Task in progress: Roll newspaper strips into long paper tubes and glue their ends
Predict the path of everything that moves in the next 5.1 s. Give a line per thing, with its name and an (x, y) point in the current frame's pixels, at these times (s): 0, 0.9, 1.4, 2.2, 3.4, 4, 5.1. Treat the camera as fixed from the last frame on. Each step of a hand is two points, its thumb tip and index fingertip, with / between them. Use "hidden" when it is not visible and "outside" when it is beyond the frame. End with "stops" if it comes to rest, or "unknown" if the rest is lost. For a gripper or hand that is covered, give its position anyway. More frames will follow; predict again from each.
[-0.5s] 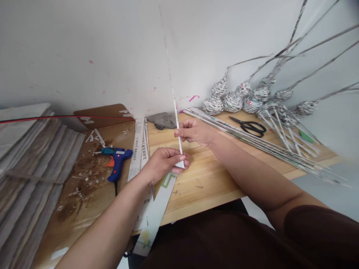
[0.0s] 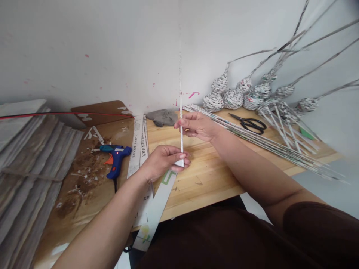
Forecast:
rolled newspaper tube: (181, 123) (176, 124) (178, 122) (174, 116) (175, 112) (171, 112) (171, 111)
right hand: (178, 120)/(175, 127) (179, 129)/(174, 134) (177, 130)/(175, 136) (175, 129)/(174, 135) (176, 113)/(172, 127) (156, 115)/(162, 121) (173, 133)/(174, 137)

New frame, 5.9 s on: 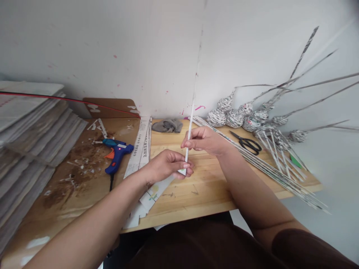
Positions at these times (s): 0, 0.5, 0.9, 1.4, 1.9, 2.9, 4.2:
rolled newspaper tube: (192, 116) (190, 112) (194, 111) (197, 111) (197, 106) (201, 100) (226, 133)
left hand: (191, 165)/(195, 168) (191, 165)/(194, 170) (191, 165)/(195, 169) (191, 165)/(194, 169) (190, 164)/(193, 166) (191, 164)/(192, 164) (153, 124)/(154, 123)
right hand: (184, 145)/(184, 146) (185, 139)/(183, 142) (186, 144)/(184, 144) (188, 142)/(190, 143) (187, 143)/(183, 143) (187, 140)/(185, 141) (179, 129)/(182, 130)

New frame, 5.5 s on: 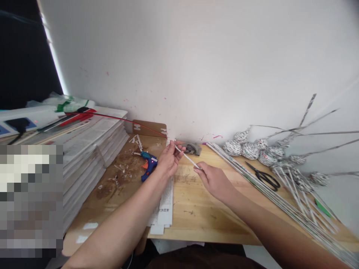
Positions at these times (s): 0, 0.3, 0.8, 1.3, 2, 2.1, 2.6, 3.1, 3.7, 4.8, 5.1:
rolled newspaper tube: (196, 165) (225, 200) (220, 201) (218, 201) (197, 170) (196, 170) (216, 201) (215, 196) (216, 198) stops
left hand: (173, 142)/(178, 143) (172, 141)/(178, 143) (175, 141)/(179, 144) (175, 141)/(179, 144) (174, 140)/(178, 144) (174, 140)/(178, 144) (176, 140)/(179, 144) (176, 141)/(180, 145) (178, 142)/(182, 146) (180, 144)/(184, 147) (180, 144)/(185, 146)
right hand: (196, 170)/(197, 174) (198, 167)/(191, 176) (196, 167)/(190, 175) (194, 166)/(187, 176) (195, 174)/(196, 177) (196, 173)/(195, 179) (195, 171)/(195, 179) (195, 166)/(196, 176) (192, 163)/(189, 171) (187, 159)/(187, 166) (188, 156)/(187, 165)

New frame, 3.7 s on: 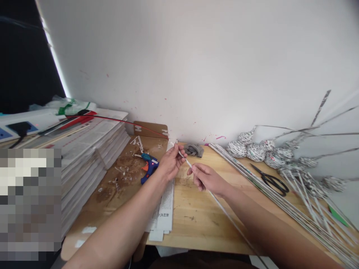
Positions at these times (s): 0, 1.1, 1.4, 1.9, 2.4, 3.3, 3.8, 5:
rolled newspaper tube: (219, 204) (219, 203) (220, 204) (217, 206) (229, 222) (223, 251) (225, 264) (197, 245)
left hand: (178, 144)/(182, 147) (181, 145)/(185, 149) (181, 146)/(186, 148) (185, 147)/(188, 149) (187, 153)/(191, 152) (169, 184)/(174, 181) (162, 189)/(166, 185) (148, 196)/(152, 190)
right hand: (193, 166)/(190, 174) (187, 162)/(188, 168) (189, 159)/(188, 167) (190, 162)/(190, 171) (194, 174)/(193, 180) (181, 210)/(184, 218) (171, 213)/(173, 219) (158, 209)/(162, 226)

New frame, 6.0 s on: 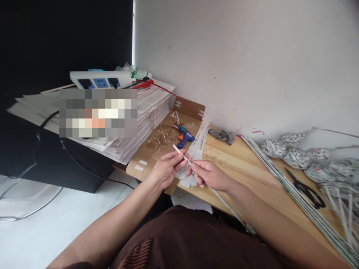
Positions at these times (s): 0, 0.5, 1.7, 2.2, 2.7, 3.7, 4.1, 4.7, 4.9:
rolled newspaper tube: (215, 192) (205, 189) (202, 188) (197, 187) (194, 185) (199, 184) (203, 183) stops
blue hot glue gun: (185, 135) (185, 135) (185, 135) (185, 135) (185, 134) (202, 151) (203, 154) stops
left hand: (183, 155)/(185, 151) (180, 154)/(180, 151) (180, 155)/(180, 155) (174, 156)/(170, 157) (169, 158)/(168, 157) (174, 148)/(174, 147) (177, 148)/(176, 146) stops
right hand: (190, 163)/(189, 176) (186, 159)/(186, 158) (178, 149)/(178, 152) (184, 143)/(183, 150) (179, 139)/(184, 145) (196, 164)/(191, 158) (199, 166)/(195, 164) (199, 166)/(201, 171) (199, 165)/(201, 171)

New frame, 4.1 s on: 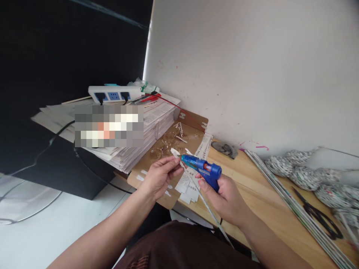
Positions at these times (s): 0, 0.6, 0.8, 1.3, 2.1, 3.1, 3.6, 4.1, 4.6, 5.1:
rolled newspaper tube: (204, 200) (203, 200) (203, 200) (202, 201) (198, 202) (198, 201) (212, 204) (213, 182) (221, 191) (248, 229)
blue hot glue gun: (205, 169) (204, 169) (204, 169) (205, 168) (192, 147) (188, 146) stops
left hand: (179, 160)/(178, 158) (179, 161)/(179, 159) (179, 161)/(179, 159) (177, 161)/(177, 160) (170, 163)/(172, 161) (172, 165)/(173, 162) (189, 171)/(191, 167) (203, 169)/(202, 165) (209, 171)/(210, 169) (207, 175)/(209, 175)
right hand: (200, 182)/(196, 179) (200, 181)/(202, 187) (200, 181)/(203, 186) (201, 180)/(202, 185) (194, 146)/(190, 149) (191, 180)/(185, 179) unknown

